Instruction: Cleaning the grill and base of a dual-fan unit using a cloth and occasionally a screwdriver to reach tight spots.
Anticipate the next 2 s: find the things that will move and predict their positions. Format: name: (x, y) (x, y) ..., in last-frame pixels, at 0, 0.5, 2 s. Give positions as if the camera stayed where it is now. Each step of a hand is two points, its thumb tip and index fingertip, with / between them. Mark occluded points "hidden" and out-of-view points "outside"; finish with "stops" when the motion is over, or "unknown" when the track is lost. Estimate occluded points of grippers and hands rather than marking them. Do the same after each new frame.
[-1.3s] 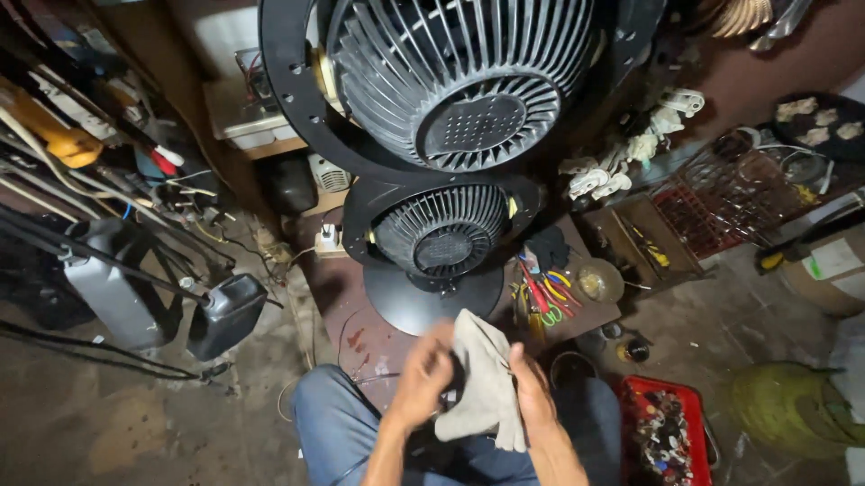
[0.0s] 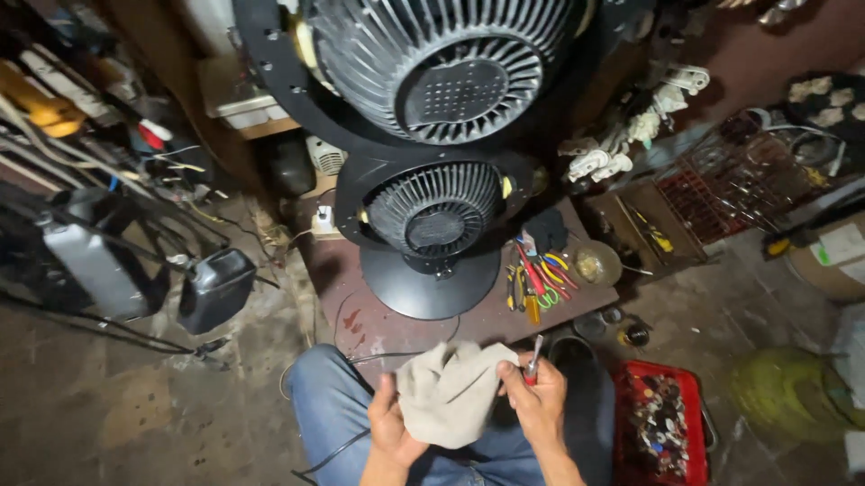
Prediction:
light grey cloth: (453, 392) (473, 390) (480, 395)
red-handled screwdriver: (532, 364) (507, 418) hidden
black power cord with plug: (362, 435) (440, 404) hidden
left hand: (386, 378)/(429, 359) (479, 453)/(452, 359) (480, 391)/(460, 374)
right hand: (504, 367)/(507, 363) (491, 417)/(490, 407) (488, 409)/(531, 431)

